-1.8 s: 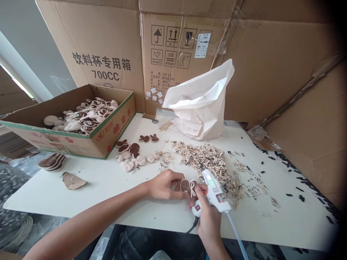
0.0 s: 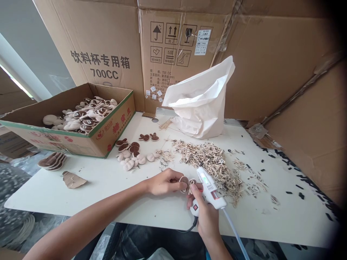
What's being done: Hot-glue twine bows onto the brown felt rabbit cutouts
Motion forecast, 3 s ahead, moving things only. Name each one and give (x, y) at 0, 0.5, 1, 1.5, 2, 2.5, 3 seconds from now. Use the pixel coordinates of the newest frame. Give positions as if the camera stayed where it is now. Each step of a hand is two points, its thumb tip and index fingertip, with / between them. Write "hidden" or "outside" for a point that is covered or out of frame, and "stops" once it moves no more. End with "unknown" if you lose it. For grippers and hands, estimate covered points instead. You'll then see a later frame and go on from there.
left hand: (188, 186)/(184, 193) (188, 190)/(186, 194) (189, 188)/(185, 192) (188, 178)/(179, 185) (189, 181)/(180, 187) (186, 186)/(185, 188) (187, 185)/(181, 188)

